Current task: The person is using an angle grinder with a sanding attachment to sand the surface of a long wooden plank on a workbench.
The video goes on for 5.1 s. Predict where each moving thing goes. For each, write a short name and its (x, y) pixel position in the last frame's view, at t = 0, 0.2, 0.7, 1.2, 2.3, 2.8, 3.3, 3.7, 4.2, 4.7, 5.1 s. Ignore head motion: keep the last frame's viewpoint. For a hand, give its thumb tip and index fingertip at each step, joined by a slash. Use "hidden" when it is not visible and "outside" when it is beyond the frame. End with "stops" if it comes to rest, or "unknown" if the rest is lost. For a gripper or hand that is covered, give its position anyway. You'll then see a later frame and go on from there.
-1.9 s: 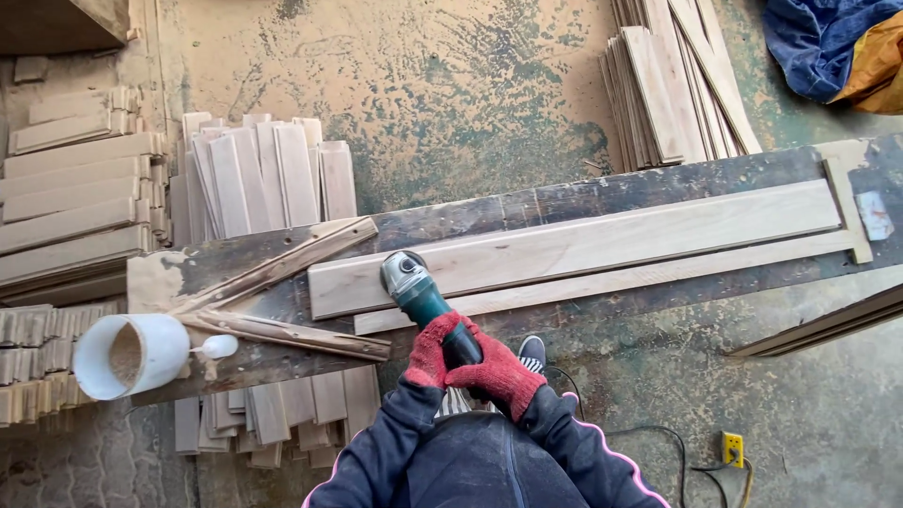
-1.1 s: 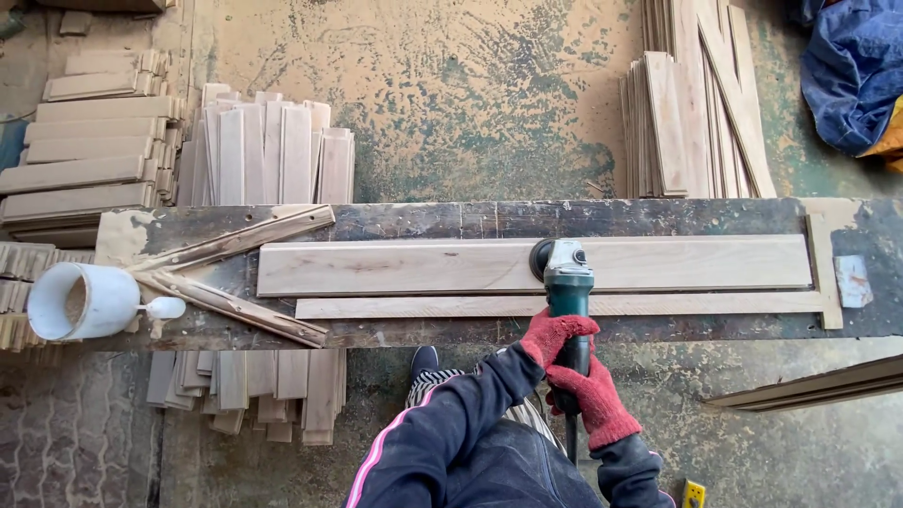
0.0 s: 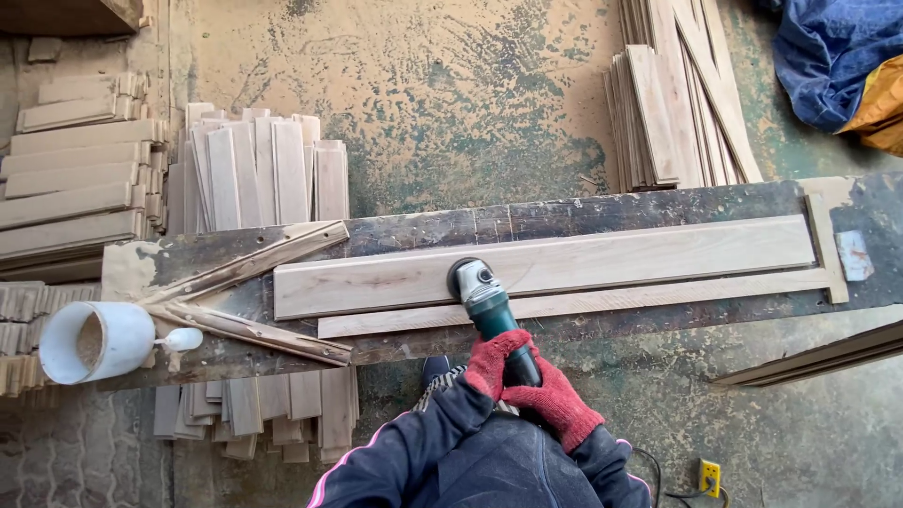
teal angle grinder with sanding disc: (491, 313) (533, 308) (438, 313) (522, 303) (578, 274) (501, 288) (363, 322) (421, 301) (520, 284) (366, 304) (305, 332)
left hand: (523, 339)/(520, 333) (564, 340)/(554, 326) (470, 333)/(471, 329) (510, 308)/(546, 321) (606, 301)/(591, 293) (536, 309)/(520, 302) (394, 325)/(401, 332) (457, 311)/(452, 312) (544, 311)/(537, 304) (393, 321)/(395, 316) (326, 322)/(333, 318)
right hand: (509, 397)/(513, 374) (537, 391)/(541, 372) (459, 395)/(460, 349) (508, 379)/(527, 370) (561, 338)/(574, 339) (494, 360)/(513, 354) (363, 400)/(389, 373) (426, 377)/(450, 358) (522, 361)/(526, 357) (376, 377)/(392, 363) (320, 408)/(349, 383)

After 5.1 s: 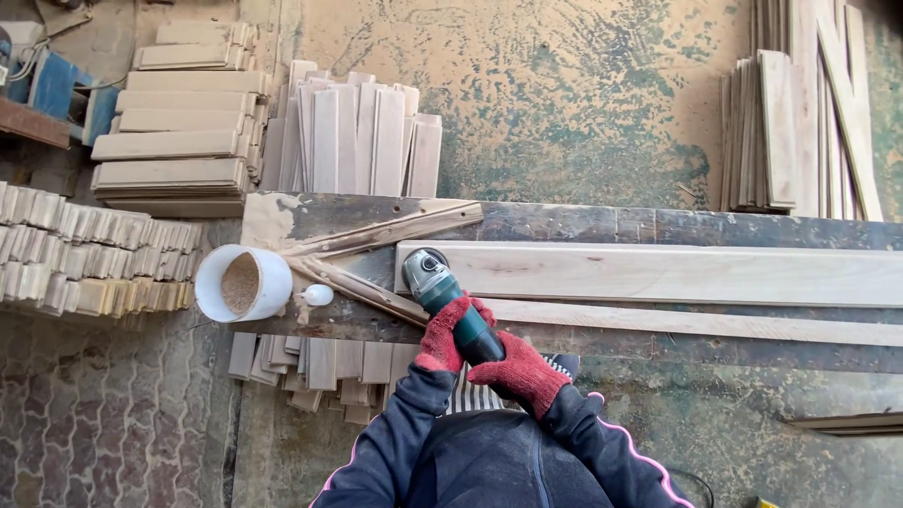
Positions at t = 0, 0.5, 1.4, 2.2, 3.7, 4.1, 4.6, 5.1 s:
teal angle grinder with sanding disc: (444, 302) (596, 288) (538, 303) (576, 305) (708, 299) (638, 284) (489, 282) (475, 299)
left hand: (468, 297)/(469, 293) (627, 298)/(614, 296) (563, 317)/(561, 309) (609, 320)/(589, 313) (737, 317)/(720, 308) (666, 297)/(656, 290) (516, 278)/(510, 282) (496, 294)/(492, 297)
right hand: (457, 379)/(477, 360) (594, 358)/(608, 355) (551, 354)/(549, 346) (562, 364)/(579, 360) (703, 361)/(693, 356) (643, 346)/(638, 339) (493, 343)/(512, 334) (483, 362)/(501, 345)

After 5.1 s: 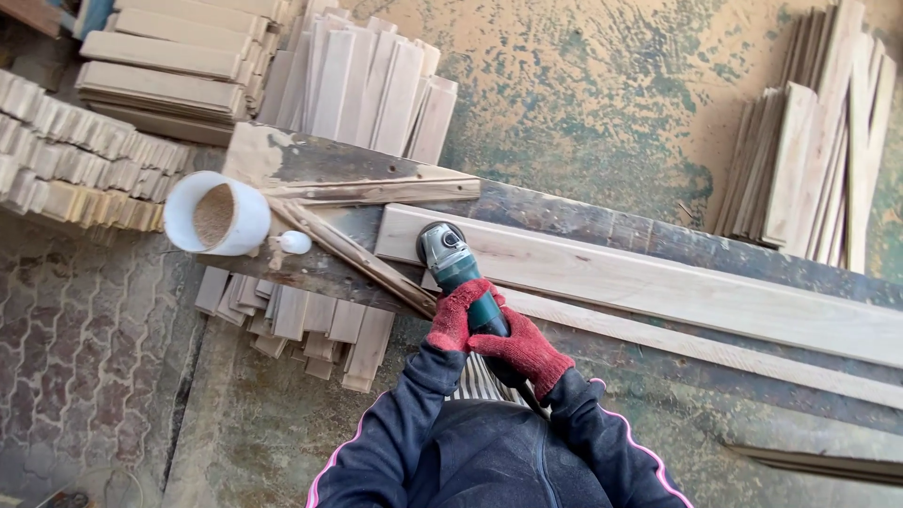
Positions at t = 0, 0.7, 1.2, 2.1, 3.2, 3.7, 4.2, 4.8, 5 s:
teal angle grinder with sanding disc: (461, 281) (675, 333) (615, 321) (556, 311) (491, 291) (434, 275) (652, 311) (644, 307) (577, 287)
left hand: (484, 280)/(479, 282) (702, 355)/(687, 341) (638, 346)/(627, 327) (590, 334)/(575, 324) (521, 300)/(507, 295) (458, 278)/(462, 282) (678, 333)/(653, 319) (665, 323)/(640, 311) (606, 302)/(585, 293)
right hand: (458, 346)/(480, 332) (658, 392)/(647, 381) (600, 384)/(594, 372) (546, 375)/(557, 367) (489, 356)/(506, 350) (430, 337)/(452, 325) (625, 364)/(632, 361) (621, 362)/(628, 359) (552, 345)/(563, 342)

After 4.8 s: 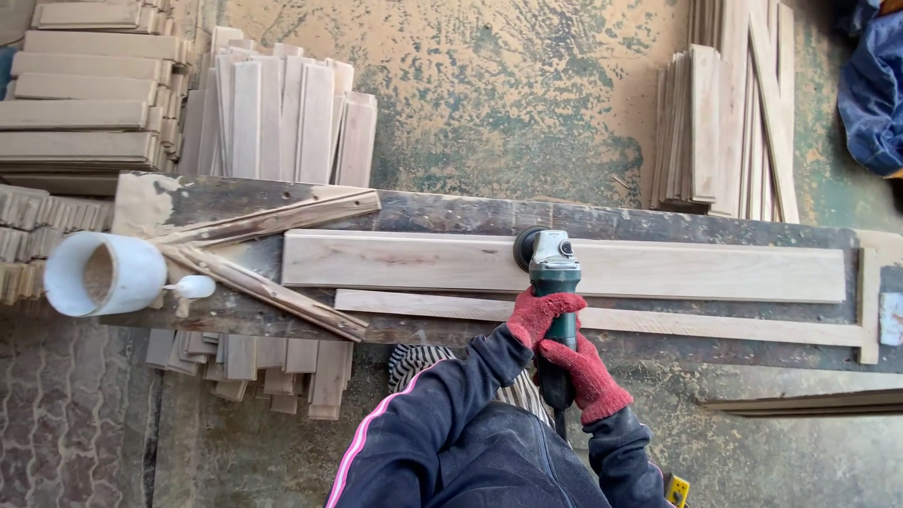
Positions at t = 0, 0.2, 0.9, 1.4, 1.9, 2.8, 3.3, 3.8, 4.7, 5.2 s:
teal angle grinder with sanding disc: (555, 289) (486, 281) (392, 289) (591, 303) (545, 302) (525, 313) (442, 309) (529, 314) (423, 296) (494, 284)
left hand: (580, 301)/(561, 293) (519, 290)/(504, 284) (420, 290)/(418, 292) (612, 321)/(604, 312) (567, 317)/(563, 310) (545, 333)/(537, 320) (464, 325)/(465, 318) (551, 332)/(544, 320) (452, 295)/(447, 296) (520, 298)/(514, 289)
right hand: (530, 349)/(542, 344) (459, 344)/(475, 338) (385, 352)/(408, 333) (582, 364)/(578, 358) (546, 364)/(545, 356) (517, 375)/(517, 365) (450, 378)/(457, 354) (526, 379)/(525, 363) (433, 363)/(448, 343) (502, 366)/(508, 350)

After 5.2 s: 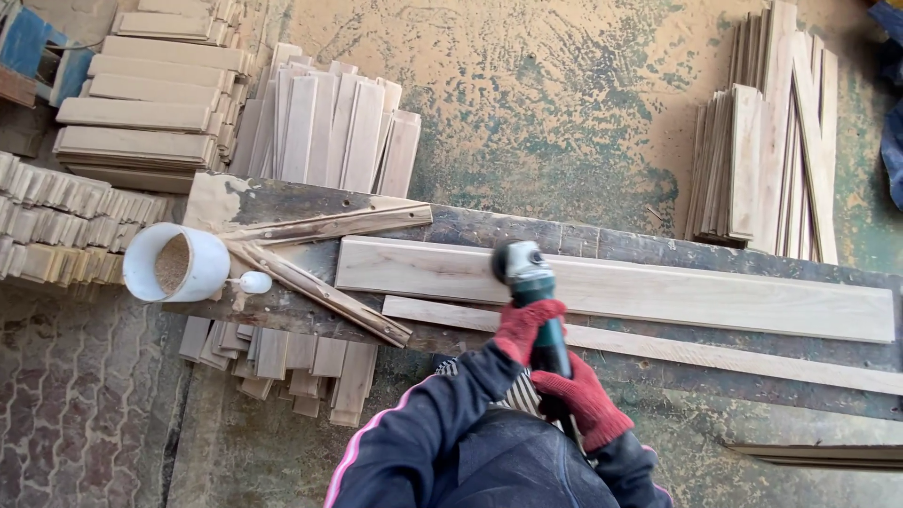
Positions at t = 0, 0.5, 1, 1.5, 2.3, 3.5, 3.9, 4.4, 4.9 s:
teal angle grinder with sanding disc: (533, 296) (588, 305) (424, 298) (471, 300) (697, 309) (691, 308) (569, 301) (439, 300) (647, 311)
left hand: (560, 311)/(553, 303) (610, 322)/(600, 313) (444, 305)/(446, 303) (493, 304)/(488, 308) (731, 322)/(708, 309) (725, 322)/(700, 310) (597, 312)/(588, 308) (458, 298)/(461, 305) (675, 329)/(658, 317)
right hand: (538, 378)/(544, 364) (578, 382)/(576, 380) (438, 374)/(446, 353) (464, 370)/(484, 351) (695, 378)/(684, 349) (695, 379)/(683, 360) (587, 377)/(581, 347) (451, 376)/(459, 341) (639, 379)/(633, 367)

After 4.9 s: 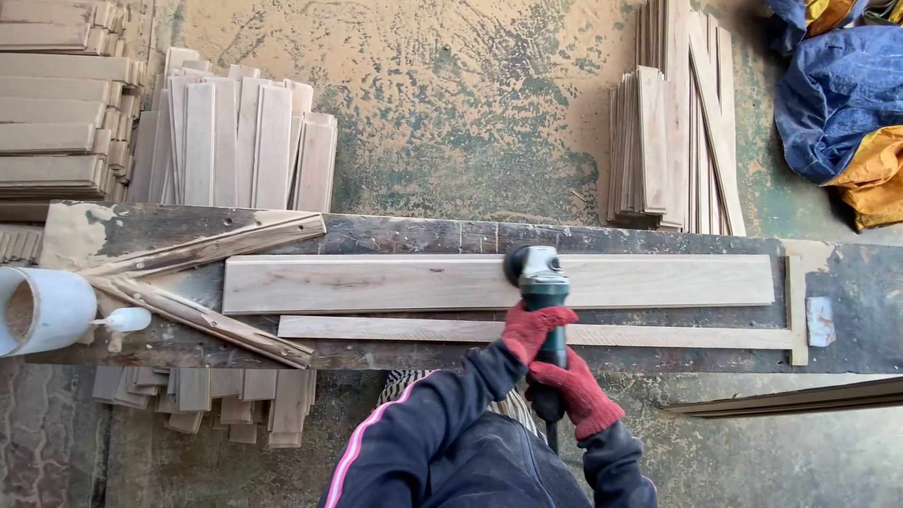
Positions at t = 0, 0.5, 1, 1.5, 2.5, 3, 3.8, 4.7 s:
teal angle grinder with sanding disc: (545, 301) (520, 298) (326, 306) (380, 316) (458, 321) (430, 324) (462, 319) (488, 297)
left hand: (568, 317)/(557, 305) (542, 311)/(531, 302) (362, 299)/(358, 300) (414, 318)/(406, 316) (480, 338)/(476, 328) (450, 340)/(447, 329) (482, 334)/(476, 325) (520, 310)/(506, 303)
right hand: (537, 370)/(535, 357) (518, 368)/(517, 352) (321, 380)/(342, 355) (378, 397)/(396, 369) (467, 400)/(467, 370) (441, 404)/(444, 371) (469, 396)/(469, 371) (479, 367)/(493, 353)

